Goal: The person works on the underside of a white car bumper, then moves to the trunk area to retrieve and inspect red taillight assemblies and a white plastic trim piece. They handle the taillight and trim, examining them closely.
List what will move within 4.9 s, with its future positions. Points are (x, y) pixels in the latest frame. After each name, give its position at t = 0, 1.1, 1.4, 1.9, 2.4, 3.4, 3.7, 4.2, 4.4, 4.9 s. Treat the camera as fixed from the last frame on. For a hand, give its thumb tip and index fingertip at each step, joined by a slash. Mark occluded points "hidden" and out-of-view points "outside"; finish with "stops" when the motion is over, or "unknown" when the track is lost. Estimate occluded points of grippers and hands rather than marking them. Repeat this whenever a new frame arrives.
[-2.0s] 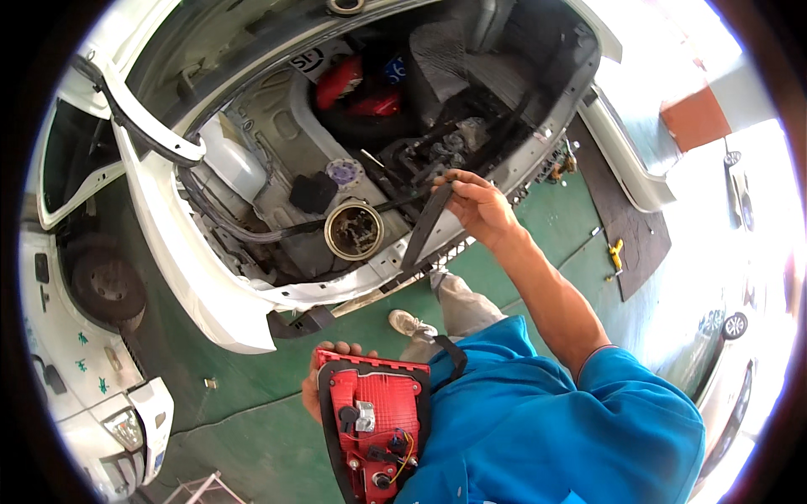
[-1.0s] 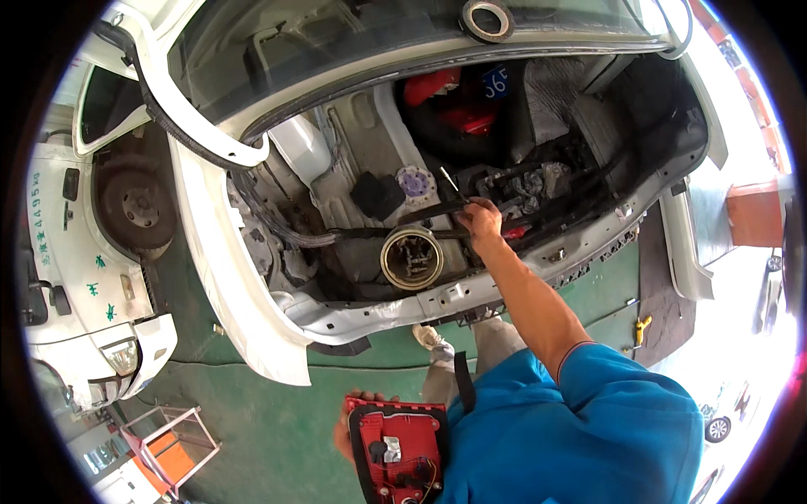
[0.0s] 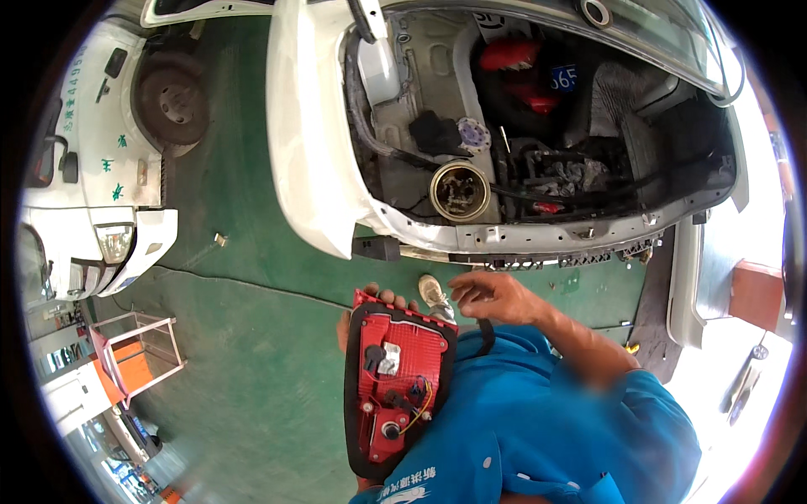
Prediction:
red taillight assembly: (397, 384) (393, 364) (408, 341) (462, 377) (490, 368) (484, 336) (489, 329) (476, 266) (474, 233) (481, 212)
black foam gasket ring: (397, 388) (390, 362) (413, 326) (465, 362) (501, 371) (512, 422) (540, 416) (614, 402) (638, 358) (630, 293)
left hand: (342, 310)/(373, 289) (274, 358)/(314, 322) (261, 410)/(285, 312) (332, 275)/(399, 258) (440, 253)/(470, 254) (455, 267)/(443, 197) (456, 273)/(450, 198) (430, 182)/(423, 148) (428, 158)/(432, 145) (443, 155)/(443, 141)
right hand: (465, 311)/(454, 286) (456, 328)/(437, 306) (509, 309)/(476, 296) (552, 306)/(539, 280) (534, 323)/(529, 289) (570, 423)/(572, 422) (562, 433)/(565, 433) (623, 453)/(620, 452) (653, 401)/(656, 398) (643, 342)/(649, 333)

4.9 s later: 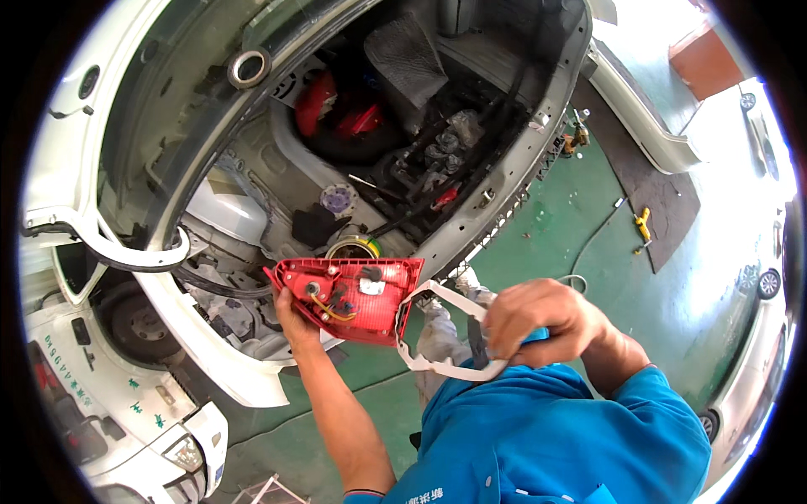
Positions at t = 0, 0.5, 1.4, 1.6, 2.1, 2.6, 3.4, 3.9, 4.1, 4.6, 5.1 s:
red taillight assembly: (347, 299) (349, 273) (352, 275) (349, 276) stops
black foam gasket ring: (451, 331) (457, 335) (479, 318) (473, 316) (449, 282) (426, 263) (368, 280) (373, 274) (367, 265) (340, 312) (359, 302)
left hand: (286, 287)/(285, 267) (313, 260)/(299, 245) (299, 265)/(313, 256) (290, 270)/(309, 258) (355, 277)/(365, 255) (356, 307)/(351, 287) (407, 333)/(390, 297) (411, 353)/(393, 317) (415, 346)/(396, 315) (362, 364)/(337, 316) (379, 362)/(358, 327)
right hand: (516, 362)/(510, 356) (478, 386)/(467, 376) (502, 349)/(499, 336) (500, 347)/(493, 334) (488, 239)/(479, 230) (507, 261)/(499, 236) (449, 337)/(437, 313) (411, 335)/(407, 305) (406, 338)/(400, 305) (412, 362)/(403, 343) (409, 365)/(401, 343)

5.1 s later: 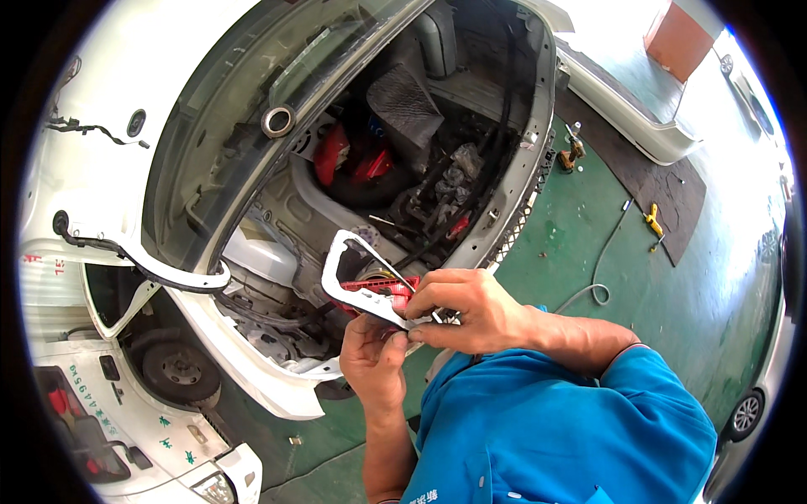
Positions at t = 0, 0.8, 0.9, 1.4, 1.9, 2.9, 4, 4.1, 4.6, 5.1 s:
black foam gasket ring: (381, 283) (391, 283) (391, 290) (396, 300) (411, 300) (350, 287) (316, 289) (323, 287) (336, 305) (352, 269)
white backing paper strip: hidden hidden hidden hidden (428, 273) (545, 222) (533, 240) stops
white backing paper strip: hidden hidden hidden hidden hidden hidden (384, 306) (393, 319) (400, 326) (471, 354)
left hand: (401, 336)/(382, 309) (401, 340)/(384, 323) (401, 341)/(384, 325) (399, 349)/(383, 330) (377, 339)/(365, 324) (287, 350)/(286, 336) (271, 347)/(263, 321) (275, 351)/(267, 321) (289, 353)/(285, 337) (316, 325)/(308, 312)
right hand: (425, 333)/(416, 311) (430, 340)/(422, 326) (432, 341)/(424, 327) (429, 331)/(423, 323) (451, 255)/(447, 261) (582, 205)/(573, 204) (417, 295)/(395, 241) (395, 292)/(371, 261) (417, 325)/(431, 311) (421, 355)/(442, 356)

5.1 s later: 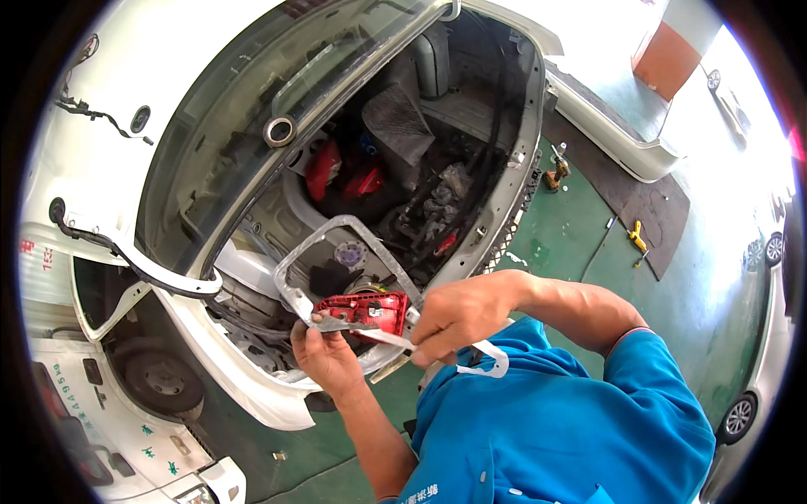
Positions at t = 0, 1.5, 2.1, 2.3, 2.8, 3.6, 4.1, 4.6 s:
black foam gasket ring: (348, 277) (354, 265) (294, 296) (293, 288) (292, 294) (311, 273) (325, 272) (324, 267)
white backing paper strip: (467, 357) (441, 329) (475, 331) (457, 322) (390, 296) (381, 282) (466, 225) hidden
white backing paper strip: hidden hidden hidden hidden hidden hidden (380, 249) (386, 313)
left hand: (312, 331)/(304, 319) (344, 303)/(329, 293) (282, 348)/(270, 340) (280, 351)/(263, 340) (291, 353)/(273, 343) (331, 323)/(316, 314) (321, 326)/(308, 315) (318, 316)/(305, 304)
right hand: (419, 357)/(437, 360) (384, 323)/(385, 320) (448, 318)/(448, 300) (408, 289)/(411, 272) (390, 307)/(387, 293) (385, 292)/(386, 279) (462, 233)/(462, 241) (481, 298)/(463, 262)

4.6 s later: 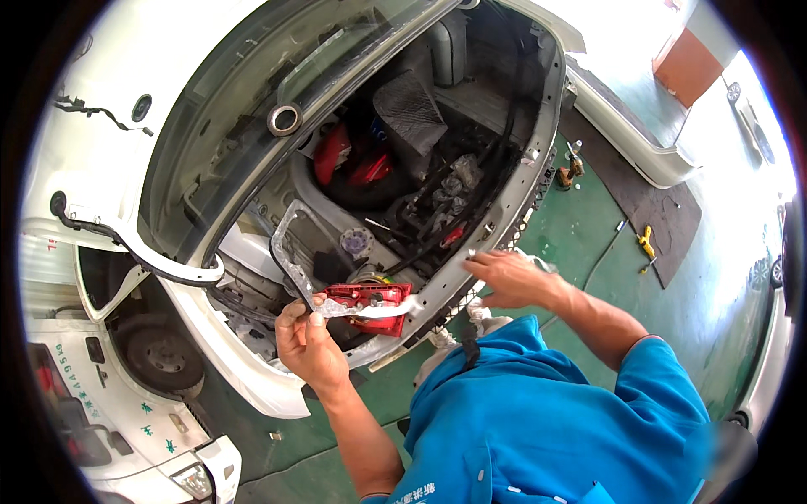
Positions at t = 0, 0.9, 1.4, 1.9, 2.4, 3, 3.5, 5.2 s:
black foam gasket ring: (322, 267) (355, 310) (324, 324) (341, 337) (353, 326) (356, 291) (361, 304) (363, 312)
white backing paper strip: (385, 310) (302, 288) (486, 268) stops
left hand: (314, 317)/(301, 304) (352, 313)/(342, 302) (300, 349)/(294, 341) (321, 348)/(314, 345) (326, 356)/(319, 345) (364, 336)/(362, 324) (360, 342)/(361, 330) (377, 348)/(372, 337)
right hand: (481, 302)/(466, 264) (357, 273)/(341, 277) (537, 289)/(543, 287) (459, 303)/(461, 296) (450, 296)/(450, 291) (415, 253)/(415, 265) (389, 276)/(385, 266) (389, 294)/(379, 286)

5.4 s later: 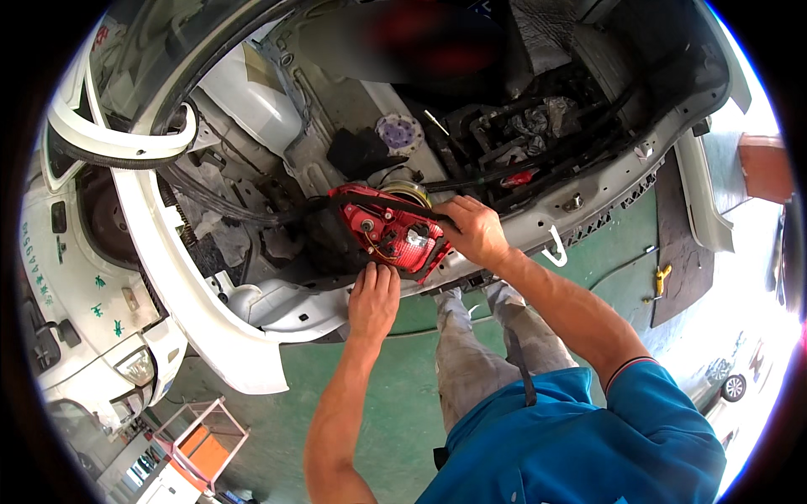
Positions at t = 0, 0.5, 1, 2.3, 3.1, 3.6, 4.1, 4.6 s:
red taillight assembly: (393, 232) (393, 232) (393, 232) (393, 232) (393, 232) (389, 232) (395, 236) (435, 240)
black foam gasket ring: (393, 234) (395, 235) (393, 233) (394, 237) (393, 237) (387, 236) (391, 235) (427, 231)
left hand: (391, 285)/(390, 267) (391, 283)/(391, 264) (388, 285)/(387, 267) (390, 283)/(389, 266) (409, 288)/(401, 278) (318, 234)/(340, 229) (326, 248)/(349, 226) (297, 301)/(333, 241)
right hand: (444, 226)/(439, 210) (452, 222)/(447, 208) (448, 224)/(442, 209) (447, 229)/(443, 214) (476, 228)/(474, 206) (462, 224)/(448, 226) (475, 217)/(459, 216) (602, 142)/(554, 128)

